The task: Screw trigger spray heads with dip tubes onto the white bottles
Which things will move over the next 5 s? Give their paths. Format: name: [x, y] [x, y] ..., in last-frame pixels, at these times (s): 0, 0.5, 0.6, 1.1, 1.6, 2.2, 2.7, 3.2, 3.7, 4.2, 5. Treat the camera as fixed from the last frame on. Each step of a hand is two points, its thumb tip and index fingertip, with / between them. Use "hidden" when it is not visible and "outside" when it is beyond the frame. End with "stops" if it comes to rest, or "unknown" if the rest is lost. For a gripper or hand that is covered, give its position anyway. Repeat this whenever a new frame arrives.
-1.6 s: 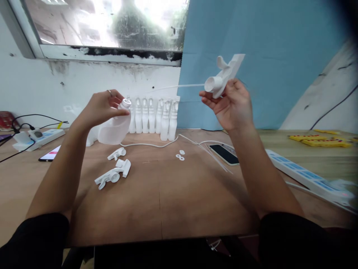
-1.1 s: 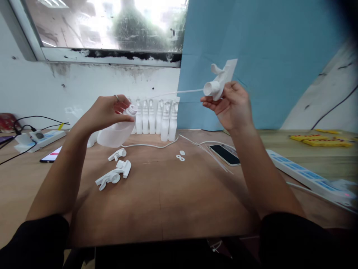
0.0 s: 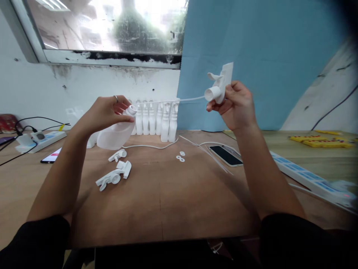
white plastic bottle: [116, 134] [116, 134] [117, 134] [157, 157] [166, 161] [165, 161] [164, 162] [165, 162] [166, 163] [165, 163] [169, 166]
white trigger spray head with tube: [221, 84] [222, 84] [219, 85] [194, 97] [170, 117] [168, 118] [167, 119] [168, 119] [169, 120] stops
left hand: [134, 121]/[130, 109] [134, 121]/[130, 110] [136, 122]/[132, 110] [172, 142]/[168, 128] [175, 143]/[172, 128] [162, 116]/[163, 112] [162, 115]/[162, 113] [163, 118]/[162, 115] [163, 118]/[162, 116] [164, 118]/[163, 116] [153, 121]/[155, 118]
right hand: [223, 88]/[226, 89] [225, 89]/[228, 89] [222, 89]/[225, 89] [202, 103]/[203, 100] [178, 120]/[172, 115] [174, 119]/[166, 120] [169, 131]/[166, 125] [168, 129]/[164, 126] [170, 127]/[163, 127] [174, 128]/[162, 131] [169, 139]/[156, 136]

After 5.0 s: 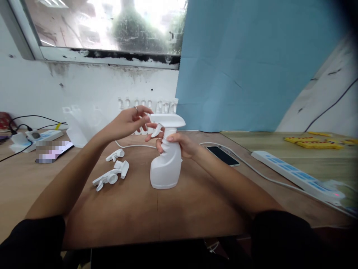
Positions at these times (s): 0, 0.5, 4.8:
white plastic bottle: [166, 166] [167, 162] [155, 126]
white trigger spray head with tube: [168, 122] [168, 119] [156, 103]
left hand: [151, 121]/[153, 118] [160, 168]/[157, 158] unknown
right hand: [167, 139]/[154, 136] [162, 129]/[155, 126] unknown

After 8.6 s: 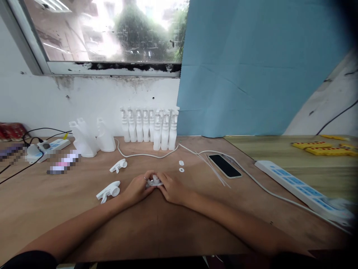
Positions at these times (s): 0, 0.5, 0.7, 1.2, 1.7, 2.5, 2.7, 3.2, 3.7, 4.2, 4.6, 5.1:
thin translucent dip tube: [213, 170] [209, 162] [208, 159] [204, 151] [181, 152] [182, 161] [174, 153] [158, 150] [166, 151] [163, 155] stops
left hand: [153, 186]/[155, 176] [153, 187]/[158, 179] [152, 188]/[158, 180] [153, 187]/[156, 181] [154, 186]/[154, 185] [154, 187]/[156, 184] [154, 187]/[157, 178] [154, 187]/[156, 173] [153, 188]/[158, 177] stops
right hand: [159, 185]/[154, 178] [193, 157]/[192, 157] [206, 160]/[204, 160] [202, 144]/[199, 140] [172, 160]/[169, 164] [160, 174]/[159, 177] stops

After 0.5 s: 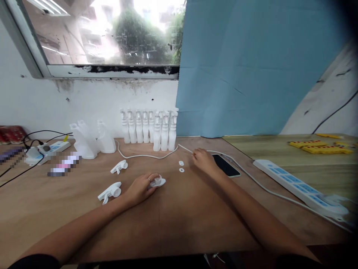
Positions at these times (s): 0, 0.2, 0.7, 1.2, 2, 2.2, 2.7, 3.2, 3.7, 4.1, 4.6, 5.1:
thin translucent dip tube: [208, 163] [207, 159] [203, 150] [181, 152] [182, 160] [174, 153] [158, 150] [165, 151] [163, 154] [164, 156] [164, 155] [158, 155]
left hand: [154, 187]/[159, 179] [153, 188]/[159, 180] [154, 187]/[157, 181] [155, 186]/[155, 185] [154, 187]/[157, 184] [155, 187]/[157, 178] [155, 187]/[157, 173] [154, 188]/[159, 177] stops
right hand: [193, 156]/[192, 157] [205, 160]/[204, 160] [201, 144]/[198, 140] [172, 160]/[170, 164] [161, 174]/[159, 177] [160, 173]/[160, 178] [157, 173]/[160, 177] stops

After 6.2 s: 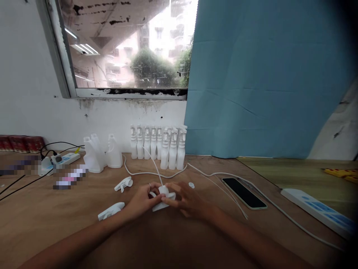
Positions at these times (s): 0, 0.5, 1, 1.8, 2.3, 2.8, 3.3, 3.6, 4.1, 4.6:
white trigger spray head: [163, 199] [194, 140] [221, 124] [233, 121] [210, 129] [175, 157] [169, 162] stops
white plastic bottle: [94, 157] [94, 157] [105, 159] [129, 163] [141, 173] [163, 200] [167, 202] [167, 203] [168, 205] [166, 208]
thin translucent dip tube: [156, 166] [171, 160] [190, 152] [188, 146] [182, 153] hidden hidden hidden hidden hidden
left hand: [166, 195]/[165, 193] [106, 129]/[101, 127] unknown
right hand: [178, 198]/[164, 198] [190, 151]/[193, 139] [214, 133]/[214, 129] [227, 128]/[225, 125] [205, 137]/[202, 133] [174, 168]/[172, 160] [168, 174]/[167, 167] [167, 175]/[166, 165] [169, 177]/[165, 167] [166, 179]/[166, 164]

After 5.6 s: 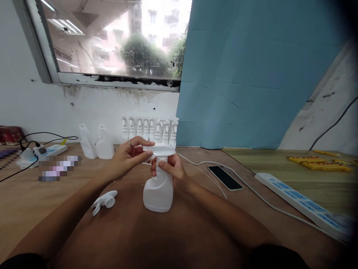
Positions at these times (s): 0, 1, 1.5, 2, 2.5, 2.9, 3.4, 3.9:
white trigger spray head: [161, 151] [160, 150] [162, 152] [162, 151] [164, 148] [182, 132] [141, 120] hidden
white plastic bottle: [158, 191] [158, 191] [160, 192] [160, 192] [162, 190] [165, 168] [143, 145] hidden
left hand: [152, 153]/[154, 147] [150, 151]/[152, 144] [146, 144]/[149, 143] [151, 148]/[154, 148] [156, 158]/[157, 150] [159, 173]/[160, 164] [146, 146]/[138, 144] unknown
right hand: [161, 162]/[158, 155] [157, 161]/[154, 159] [157, 170]/[153, 166] [156, 167]/[151, 165] [159, 163]/[154, 160] [176, 141]/[173, 132] [186, 178]/[185, 182] [185, 185]/[181, 184]

